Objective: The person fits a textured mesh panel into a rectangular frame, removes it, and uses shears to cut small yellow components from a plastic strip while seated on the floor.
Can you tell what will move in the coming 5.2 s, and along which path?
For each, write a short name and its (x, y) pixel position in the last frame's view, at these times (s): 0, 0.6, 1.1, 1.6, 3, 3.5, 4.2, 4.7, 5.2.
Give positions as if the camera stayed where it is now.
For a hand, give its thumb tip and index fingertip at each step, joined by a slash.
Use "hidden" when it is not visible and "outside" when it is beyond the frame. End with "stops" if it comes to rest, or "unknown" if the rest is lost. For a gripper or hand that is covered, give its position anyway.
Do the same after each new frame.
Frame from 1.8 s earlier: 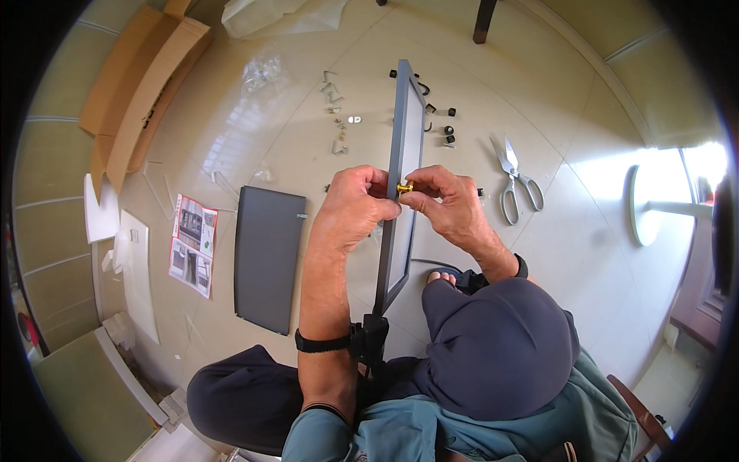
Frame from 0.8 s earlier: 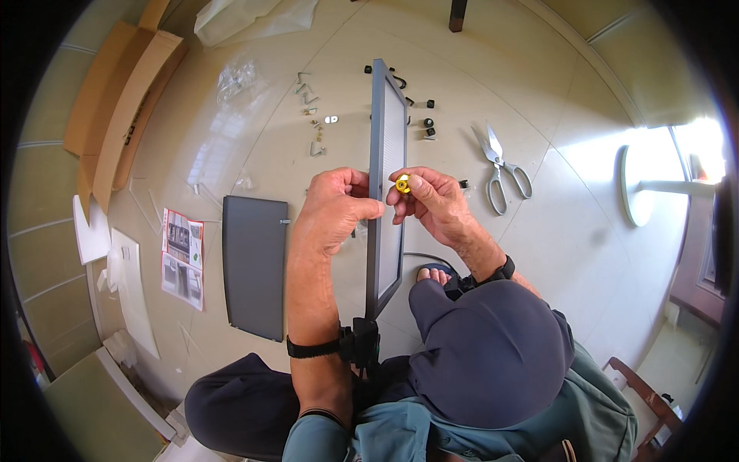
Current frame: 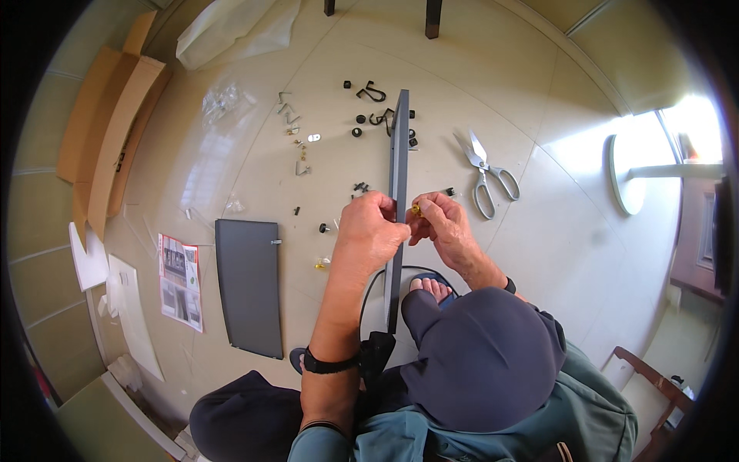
gray-framed translucent panel: (398, 203) (416, 199) (433, 206) (434, 205) (432, 193) stops
small gold knob: (416, 209) (456, 191) (482, 192) (486, 202) (474, 198) (469, 197) (460, 198) stops
left hand: (401, 230)/(392, 214) (439, 227)/(424, 214) (457, 220)/(450, 213) (300, 151)/(297, 154) (443, 211)/(444, 207) (435, 212)/(438, 209) (432, 209)/(433, 206) (433, 206)/(430, 205) (433, 203)/(429, 214)
right hand: (425, 199)/(413, 207) (447, 193)/(455, 190) (491, 188)/(480, 193) (494, 192)/(482, 199) (482, 190)/(468, 196) (478, 190)/(464, 195) (471, 190)/(458, 195) stops

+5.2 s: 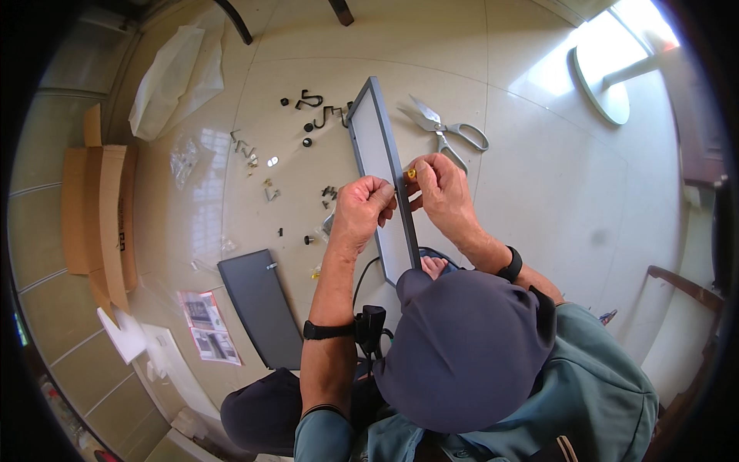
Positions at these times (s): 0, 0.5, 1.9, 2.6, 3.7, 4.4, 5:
gray-framed translucent panel: (383, 180) (378, 183) (360, 190) stops
small gold knob: (411, 174) (402, 177) (379, 173) (382, 173) (374, 179) stops
left hand: (392, 185)/(392, 196) (378, 185)/(382, 195) (374, 208)/(360, 186) (356, 201)/(356, 188) (344, 199)/(346, 195) (342, 198)/(349, 194) (344, 198)/(355, 195)
right hand: (419, 163)/(413, 170) (410, 163)/(402, 171) (387, 159)/(376, 169) (390, 161)/(379, 169) (380, 166)/(373, 172) stops

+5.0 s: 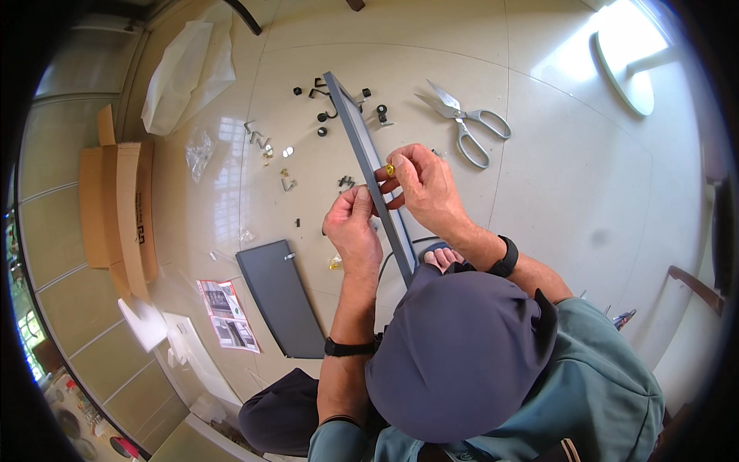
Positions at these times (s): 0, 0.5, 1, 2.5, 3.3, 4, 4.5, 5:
left hand: (360, 189)/(372, 186) (389, 202)/(377, 182) (387, 201)/(374, 185) (391, 201)/(377, 182) stops
right hand: (397, 154)/(389, 164) (394, 160)/(390, 165) (403, 177)/(399, 169) (391, 180)/(394, 172) (387, 158)/(415, 187) (400, 186)/(398, 167) (398, 160)/(409, 187) (399, 179)/(401, 172)

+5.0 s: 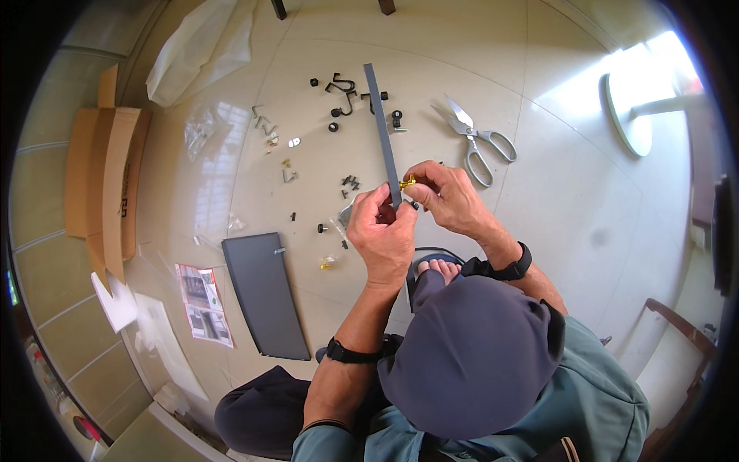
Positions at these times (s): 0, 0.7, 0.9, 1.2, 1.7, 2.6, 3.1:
left hand: (402, 206)/(391, 187) (400, 203)/(390, 185) (408, 203)/(396, 185) (404, 201)/(393, 185) (398, 200)/(392, 190) (417, 192)/(406, 187) (421, 192)/(411, 185)
right hand: (410, 185)/(411, 178) (406, 186)/(407, 179) (407, 181)/(416, 182) (410, 182)/(414, 185) (407, 184)/(415, 181) (421, 164)/(435, 180) (430, 162)/(439, 182)

